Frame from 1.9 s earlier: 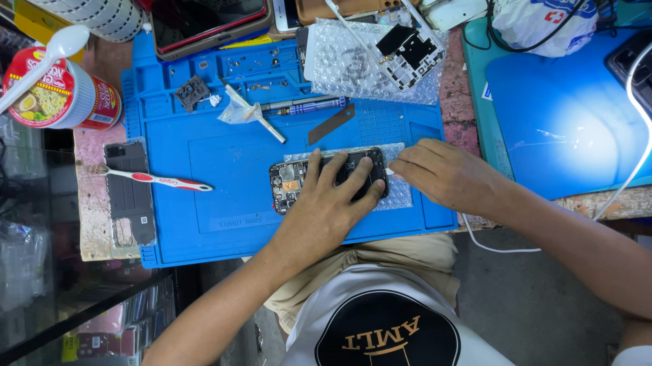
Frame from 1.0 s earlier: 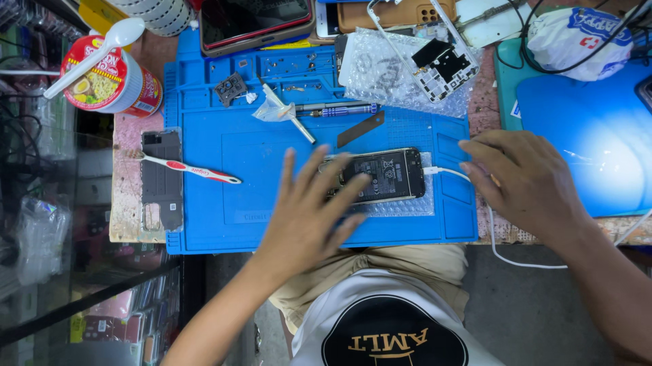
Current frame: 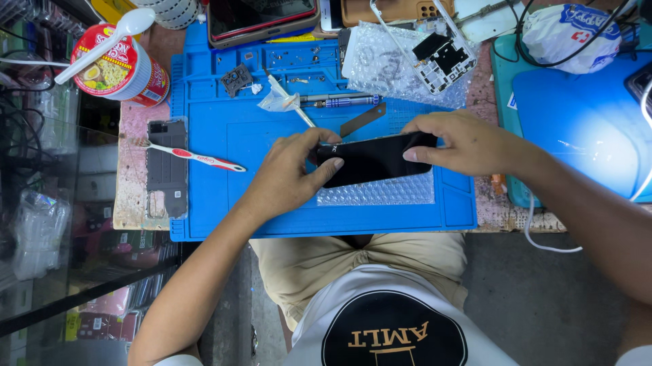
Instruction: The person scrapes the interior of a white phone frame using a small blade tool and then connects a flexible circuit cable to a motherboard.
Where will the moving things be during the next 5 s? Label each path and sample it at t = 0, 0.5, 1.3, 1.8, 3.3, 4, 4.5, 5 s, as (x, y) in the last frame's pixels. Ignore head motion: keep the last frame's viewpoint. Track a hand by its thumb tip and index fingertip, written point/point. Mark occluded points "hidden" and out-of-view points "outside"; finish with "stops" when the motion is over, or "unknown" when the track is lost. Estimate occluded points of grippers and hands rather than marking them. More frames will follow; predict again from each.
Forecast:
white phone frame: (426, 43) (424, 22) (339, 185) (309, 201) (265, 210) (241, 209) (245, 245) (230, 246)
small bubble wrap sheet: (377, 192) (377, 192) (377, 192) (377, 192) (377, 192) (377, 192) (377, 192) (349, 196)
left hand: (338, 166)/(333, 143) (343, 161)/(337, 130) (285, 181)/(332, 128) (260, 184)/(314, 143) (218, 202)/(270, 160) (190, 204)/(250, 160) (201, 230)/(251, 194) (186, 237)/(239, 197)
right hand: (411, 159)/(404, 138) (417, 122)/(433, 84) (390, 202)/(382, 201) (389, 224)/(377, 212) (275, 121)/(275, 81) outside (321, 121)/(321, 90) (380, 210)/(349, 127)

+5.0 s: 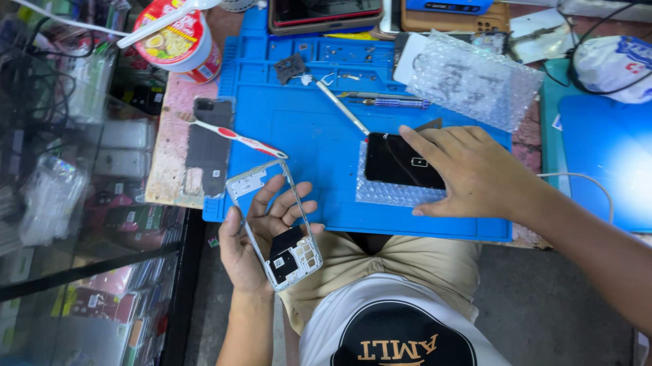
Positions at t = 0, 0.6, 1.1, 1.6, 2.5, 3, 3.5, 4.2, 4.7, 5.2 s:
black smartphone with open back: (413, 162) (475, 94) (495, 79) stops
white phone frame: (274, 225) (323, 214) (351, 210) (419, 186) (433, 175) (434, 179) (431, 172) (441, 144) (433, 156) (429, 154)
small bubble wrap sheet: (392, 192) (437, 114) (481, 112) stops
silver craft knife: (342, 107) (342, 107) (344, 112) (451, 84) (443, 212) (450, 200) (422, 212) (460, 173) (423, 168) (392, 147)
left hand: (229, 210)/(283, 179) (287, 184)/(333, 168) (312, 183)/(345, 166) (390, 157)/(404, 145) (372, 119)/(378, 105) (371, 123)/(370, 115) (386, 168)/(431, 117) (408, 200)/(405, 116) (394, 199)/(383, 136) (391, 196)/(381, 168)
right hand: (420, 211)/(408, 125) (483, 134)/(487, 50) (359, 116)/(363, 97) (457, 100)/(468, 84) (438, 226)/(439, 204) (458, 215)/(456, 190) (433, 221)/(431, 191) (458, 191)/(458, 164) (432, 172)/(427, 160) (394, 146)/(395, 140)

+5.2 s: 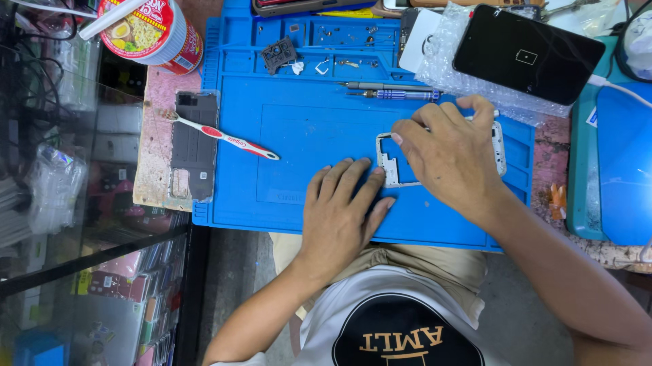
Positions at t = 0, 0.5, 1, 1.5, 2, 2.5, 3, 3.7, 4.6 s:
left hand: (393, 203)/(381, 171) (389, 194)/(387, 175) (389, 196)/(389, 176) (389, 194)/(387, 175) (390, 192)/(387, 174) (390, 194)/(383, 133) stops
right hand: (398, 143)/(399, 136) (390, 142)/(404, 148) (391, 145)/(405, 155) (392, 155)/(406, 161) (391, 156)/(405, 162) (395, 153)/(412, 163) (395, 160)/(410, 167) (398, 166)/(411, 173) (397, 156)/(413, 166)

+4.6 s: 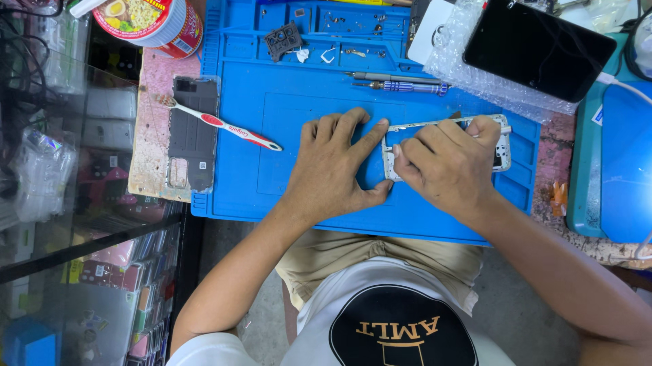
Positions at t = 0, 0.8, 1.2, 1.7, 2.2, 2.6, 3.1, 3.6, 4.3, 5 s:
white phone frame: (446, 147) (445, 149) (446, 148) (400, 153) (420, 136) (415, 134) (436, 159) (418, 139) (424, 139) (424, 140)
silver craft knife: hidden hidden hidden (477, 138) (471, 107) (461, 155) (473, 184) (460, 169) (502, 85) (493, 88)
pair of precision screwdrivers: (401, 82) (401, 82) (401, 82) (401, 82) (401, 82) (391, 73) (397, 76) (369, 8) (355, 16) (355, 16)
left hand: (385, 187)/(383, 124) (384, 186)/(384, 123) (384, 186)/(382, 123) (378, 221)/(346, 167) (401, 211)/(399, 185) (372, 83)/(382, 53) (356, 81)/(354, 72) (330, 28)/outside (408, 178)/(392, 100) (407, 182)/(392, 102)
right hand: (398, 150)/(414, 161) (398, 163)/(411, 171) (403, 171)/(415, 181) (475, 141)/(483, 146) (416, 123)/(424, 124) (384, 188)/(435, 110) (430, 214)/(464, 143) (394, 185)/(446, 117) (402, 123)/(413, 119) (405, 131)/(412, 132)

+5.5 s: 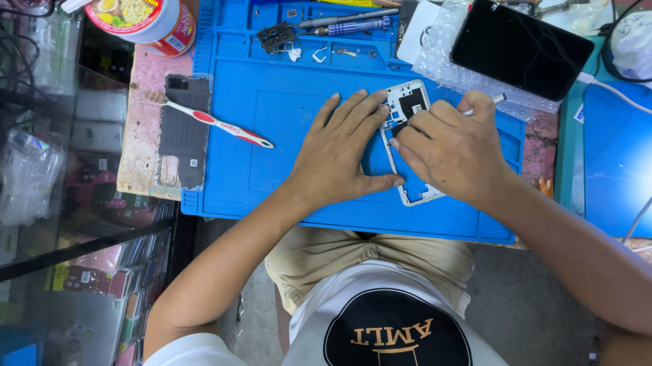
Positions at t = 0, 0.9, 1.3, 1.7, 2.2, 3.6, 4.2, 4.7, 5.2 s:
silver craft knife: (474, 110) (470, 123) stops

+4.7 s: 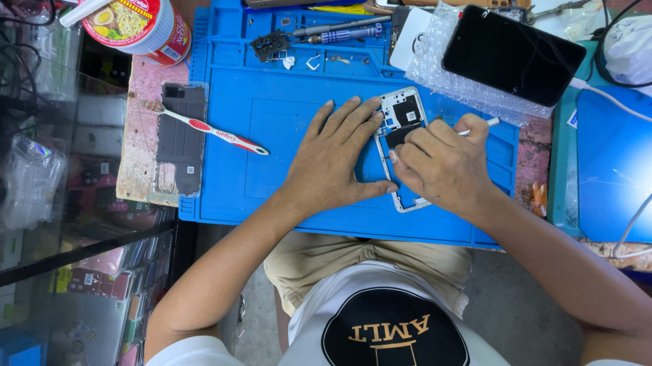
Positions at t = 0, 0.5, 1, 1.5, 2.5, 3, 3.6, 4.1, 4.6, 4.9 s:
silver craft knife: (466, 132) (466, 130) (466, 131) (466, 133) (463, 135) (464, 133) (466, 134) (463, 134) (465, 142) (467, 150)
left hand: (392, 192)/(377, 116) (392, 192)/(378, 115) (392, 192)/(377, 115) (392, 192)/(376, 114) (391, 190)/(377, 115) (390, 189)/(376, 117) (393, 191)/(376, 117) (391, 191)/(375, 115) (396, 206)/(383, 119) (396, 208)/(382, 119)
right hand: (397, 152)/(407, 157) (399, 149)/(409, 157) (396, 151)/(408, 158) (398, 153)/(410, 161) (392, 151)/(407, 162) (394, 152)/(406, 159) (396, 152)/(404, 155) (396, 152)/(407, 160) (397, 162)/(409, 165) (397, 171)/(411, 177)

